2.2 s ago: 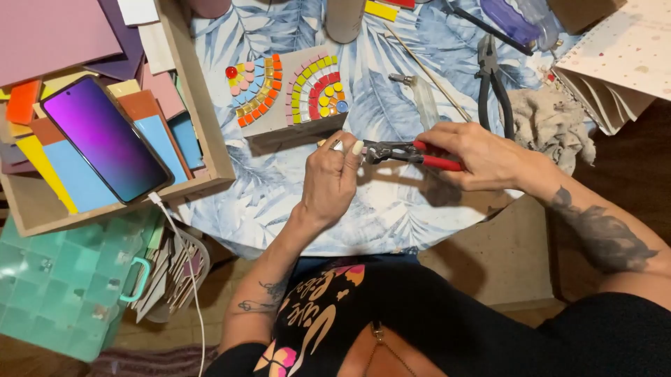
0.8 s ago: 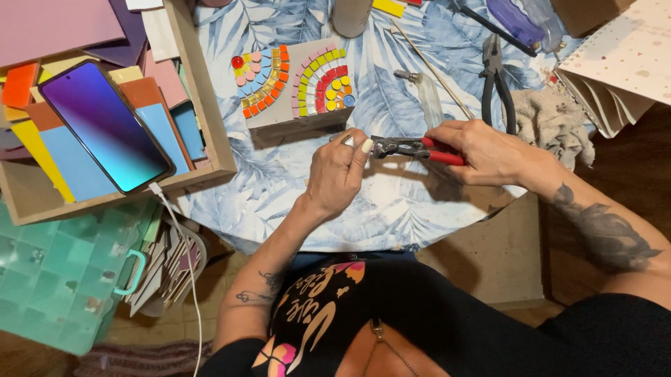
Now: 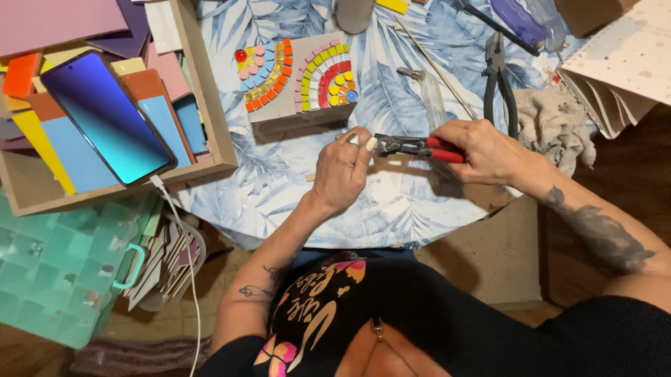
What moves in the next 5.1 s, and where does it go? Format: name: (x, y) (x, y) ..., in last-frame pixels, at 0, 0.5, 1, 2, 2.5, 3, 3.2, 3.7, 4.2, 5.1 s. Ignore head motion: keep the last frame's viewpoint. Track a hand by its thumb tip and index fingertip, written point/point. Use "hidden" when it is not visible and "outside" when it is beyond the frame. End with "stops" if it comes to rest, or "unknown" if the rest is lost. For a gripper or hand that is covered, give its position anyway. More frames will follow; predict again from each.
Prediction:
red-handled tile nippers: (417, 148) (392, 169) stops
small pink mosaic tile: (376, 143) (371, 146) (364, 150) (348, 38) (344, 41) stops
left hand: (369, 140)/(370, 160) (363, 139)/(361, 162) (355, 137)/(358, 164) (345, 176)/(340, 177) (346, 170)/(340, 174) (346, 172)/(339, 173) (345, 171)/(338, 172) (347, 171)/(337, 172) (346, 167)/(337, 172) (344, 165)/(337, 172)
right hand: (447, 160)/(429, 143) (386, 191)/(398, 145) (369, 144)/(364, 144) (351, 29)/(349, 25) (348, 31)/(346, 28) (348, 33)/(345, 28) (347, 32)/(343, 30) (345, 30)/(342, 30) (342, 29)/(339, 25) (342, 28)/(337, 26)

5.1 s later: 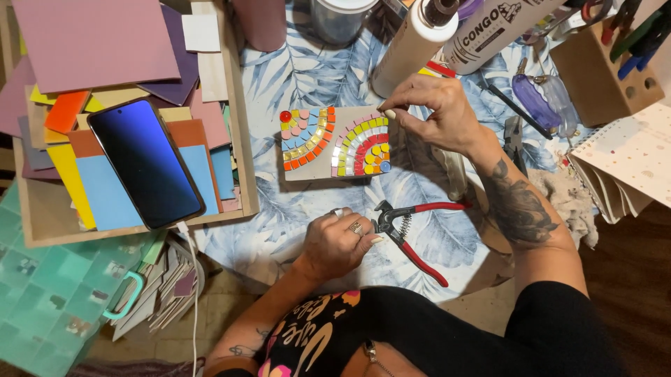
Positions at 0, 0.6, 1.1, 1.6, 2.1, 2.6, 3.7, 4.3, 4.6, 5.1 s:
red-handled tile nippers: (408, 226) (408, 226) (408, 226) (408, 226) (408, 226) (408, 226) (363, 309) (309, 296) (296, 289) (307, 279)
thin pinkish-tan tile strip: hidden hidden hidden hidden hidden hidden (354, 286) (348, 256) hidden hidden
left hand: (379, 239)/(366, 238) (379, 239)/(365, 240) (379, 239)/(365, 239) (378, 240)/(363, 239) (378, 238)/(362, 238) (379, 242)/(365, 238) outside/(376, 288) (331, 286)/(318, 268) (331, 288)/(321, 274) (338, 285)/(331, 271)
right hand: (390, 109)/(386, 108) (388, 109)/(385, 105) (387, 108)/(384, 103) (390, 105)/(385, 99) (396, 102)/(389, 83) (415, 121)/(422, 96) (371, 376)/(380, 349) (355, 248)/(360, 247) (462, 116)/(464, 118) (430, 97)/(432, 93)

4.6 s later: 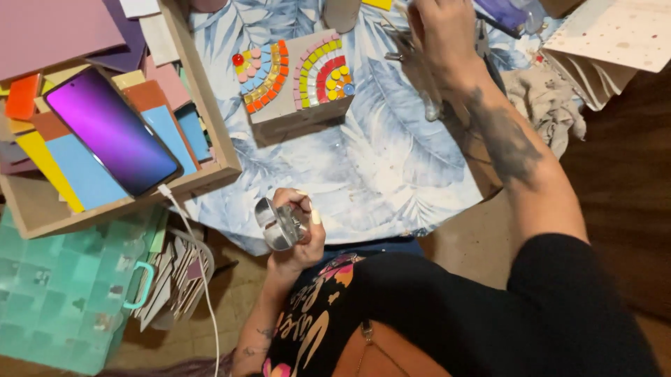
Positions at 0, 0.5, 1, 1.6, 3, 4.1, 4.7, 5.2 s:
red-handled tile nippers: (285, 223) (294, 211) (297, 210) (303, 207) (303, 204) (328, 193) (277, 195) (246, 204)
clear-handled glass cutter: (421, 84) (421, 84) (421, 84) (400, 4) (414, 31) stops
thin wooden skewer: hidden hidden hidden hidden (417, 60) (435, 53) stops
crumpled beige rag: (544, 107) (544, 107) (544, 107) (544, 107) (544, 107) (528, 98) (394, 191) (306, 150)
left hand: (317, 213)/(303, 199) (323, 208)/(312, 195) (328, 207)/(318, 195) (335, 206)/(327, 194) (339, 207)/(331, 193) (349, 203)/(311, 172) (295, 198)/(258, 171) (274, 206)/(245, 175)
right hand: (416, 22)/(417, 23) (385, 18)/(385, 12) unknown

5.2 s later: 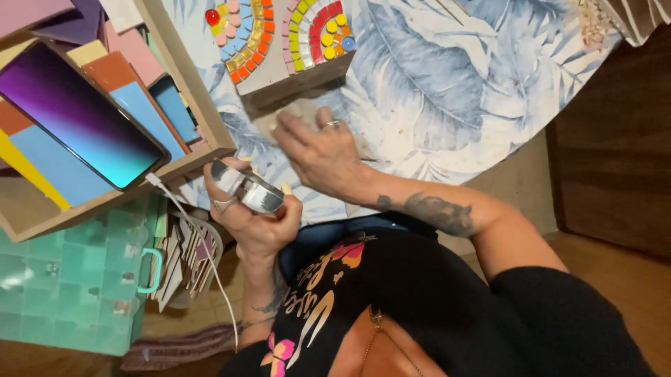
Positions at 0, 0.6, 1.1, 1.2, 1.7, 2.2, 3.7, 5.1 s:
red-handled tile nippers: (250, 195) (249, 196) (257, 195) (255, 192) (165, 248) (196, 256) (307, 182) (434, 134)
crumpled beige rag: (309, 124) (390, 82) (400, 28) (385, 29) (398, 72) (308, 117) (516, 26) (572, 42)
left hand: (280, 193)/(245, 162) (280, 193)/(223, 172) (284, 192)/(246, 162) (286, 190)/(258, 167) (230, 223)/(175, 210) (266, 218)/(196, 202) (339, 182)/(323, 146) (459, 174)/(426, 115)
right hand: (286, 147)/(277, 127) (385, 87)/(383, 77) (386, 38)/(373, 26) (379, 41)/(355, 21) (386, 104)/(376, 76) (288, 142)/(278, 128) (496, 35)/(490, 19) (431, 195)/(451, 101)

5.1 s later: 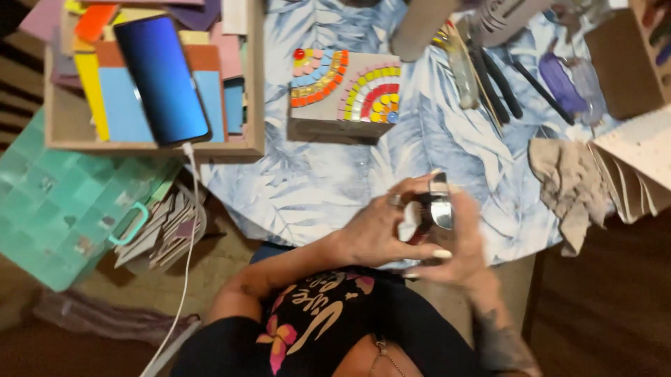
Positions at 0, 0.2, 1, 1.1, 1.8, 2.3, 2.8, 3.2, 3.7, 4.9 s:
red-handled tile nippers: (432, 213) (438, 201) (478, 151) stops
left hand: (439, 253)/(431, 194) (449, 266)/(447, 200) (408, 230)/(417, 198) (403, 219)/(415, 190) (320, 178)/(389, 166) (363, 260)/(379, 225) (324, 251)/(326, 221) (335, 257)/(338, 237) (343, 217)/(355, 205) (210, 109)/(107, 88)
right hand: (410, 263)/(455, 192) (395, 256)/(431, 191) (467, 195)/(507, 155) (460, 195)/(499, 162) (371, 235)/(386, 190) (398, 239)/(409, 193) (277, 338)/(268, 317) (282, 317)/(285, 305) (324, 307)/(324, 301) (298, 241)/(317, 243)

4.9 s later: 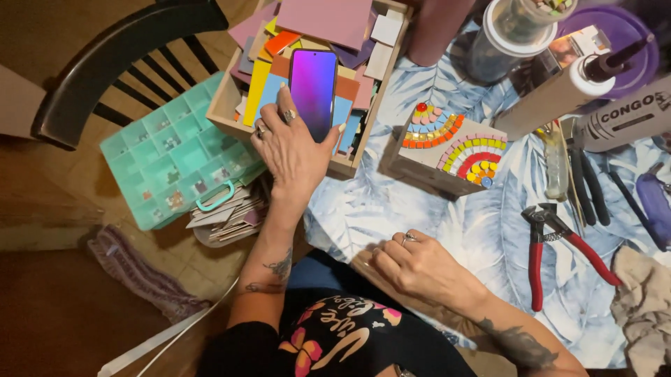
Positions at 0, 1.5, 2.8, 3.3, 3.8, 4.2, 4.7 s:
light green rectangular sheet: hidden (239, 182) hidden (244, 182) (246, 181) (235, 185) (400, 233)
left hand: (339, 126)/(281, 89) (158, 133)/(144, 126) (264, 197)/(260, 195) (261, 182)/(261, 184) (270, 185)/(267, 193) (239, 214)/(234, 219) (369, 276)/(357, 288)
right hand: (376, 256)/(391, 264) (383, 238)/(384, 236) (356, 249)/(354, 244) (361, 254)/(359, 250) (367, 258)/(366, 255) (376, 264)/(376, 261) (455, 264)/(407, 238)

